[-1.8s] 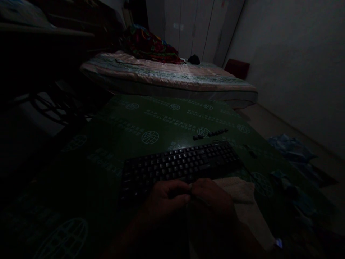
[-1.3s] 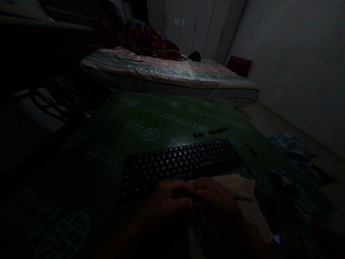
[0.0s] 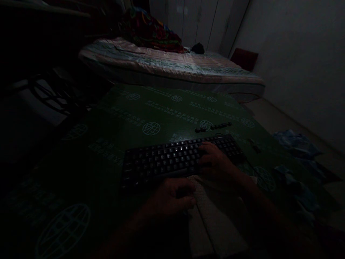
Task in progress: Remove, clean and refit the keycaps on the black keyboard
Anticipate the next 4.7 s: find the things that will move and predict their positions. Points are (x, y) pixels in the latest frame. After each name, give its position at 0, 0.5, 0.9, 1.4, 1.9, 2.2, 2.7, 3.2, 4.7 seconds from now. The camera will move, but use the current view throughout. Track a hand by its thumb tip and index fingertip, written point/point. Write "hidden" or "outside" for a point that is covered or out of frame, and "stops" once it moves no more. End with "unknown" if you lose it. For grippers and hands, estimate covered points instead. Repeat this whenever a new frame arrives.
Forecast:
left hand: (195, 203)/(196, 197) (195, 203)/(197, 197) (194, 203)/(197, 196) (194, 203)/(196, 198) (194, 202)/(195, 197) (194, 202)/(196, 197) (194, 203)/(196, 197) (189, 188)/(194, 184) (197, 186)/(197, 169)
right hand: (200, 169)/(199, 166) (200, 169)/(199, 167) (199, 169)/(200, 168) (201, 172)/(196, 170) (203, 174)/(197, 171) (202, 174)/(198, 169) (202, 174)/(199, 170) (222, 161)/(219, 152) (217, 161)/(211, 157)

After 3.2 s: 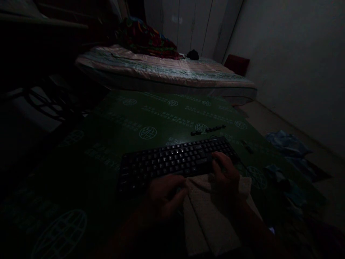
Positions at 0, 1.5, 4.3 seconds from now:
left hand: (185, 190)/(189, 186) (193, 187)/(193, 172) (192, 188)/(193, 172)
right hand: (216, 162)/(213, 154) (211, 162)/(206, 159) unknown

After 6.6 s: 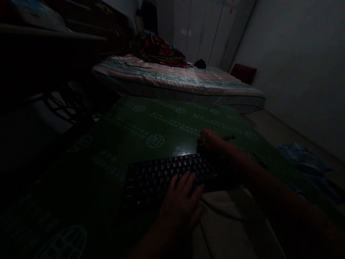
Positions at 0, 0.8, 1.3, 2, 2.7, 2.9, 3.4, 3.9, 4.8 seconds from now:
black keycap: (202, 151) (207, 165) (206, 164) (208, 169) (212, 173) hidden hidden hidden hidden
left hand: (202, 207)/(203, 188) (204, 206)/(203, 187) (204, 206)/(204, 187) (203, 204)/(204, 186) (203, 203)/(204, 186) (203, 203)/(203, 186) (203, 202)/(203, 186) (202, 201)/(203, 185) (208, 199)/(210, 183)

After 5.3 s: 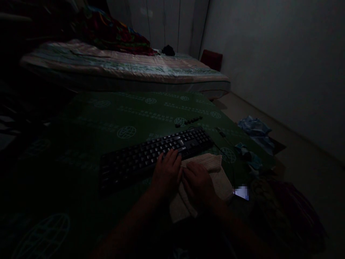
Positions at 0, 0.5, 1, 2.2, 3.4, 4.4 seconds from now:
right hand: (184, 177)/(182, 176) (184, 178)/(182, 176) (185, 178)/(180, 175) (186, 179)/(180, 172) (185, 180)/(180, 172) (183, 140)/(183, 144)

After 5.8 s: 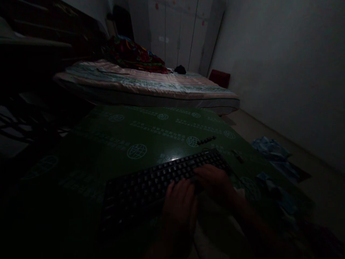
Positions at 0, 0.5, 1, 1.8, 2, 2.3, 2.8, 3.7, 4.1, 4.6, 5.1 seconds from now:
black keycap: (194, 175) (199, 203) (204, 213) (204, 213) (204, 213) (204, 213) (204, 213) (204, 211) (205, 211) (209, 183) (207, 180)
left hand: (192, 202)/(195, 187) (198, 207)/(203, 207) (201, 221)/(202, 214) (203, 226)/(204, 210) (203, 223)/(205, 210) (204, 223)/(205, 210) (203, 221)/(205, 209) (205, 221)/(205, 209) (205, 222)/(205, 211) (203, 224)/(205, 214) (203, 225)/(205, 218)
right hand: (197, 176)/(193, 174) (202, 212)/(196, 211) (209, 224)/(200, 217) (200, 223)/(195, 214) (202, 222)/(200, 217) (202, 221)/(200, 217) (203, 221)/(199, 215) (202, 218)/(198, 211) (210, 214)/(203, 211) (210, 187)/(208, 188) unknown

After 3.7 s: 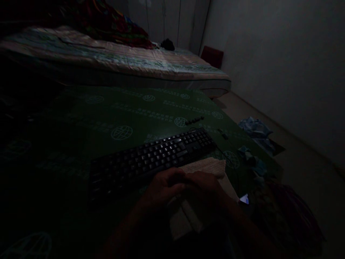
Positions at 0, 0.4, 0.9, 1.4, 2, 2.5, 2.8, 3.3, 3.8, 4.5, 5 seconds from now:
black keycap: (186, 181) (187, 180) (192, 158) (191, 156) (189, 154) (188, 154) (188, 155) (188, 157) stops
right hand: (185, 186)/(182, 182) (191, 182)/(186, 181) (193, 162)/(192, 163) unknown

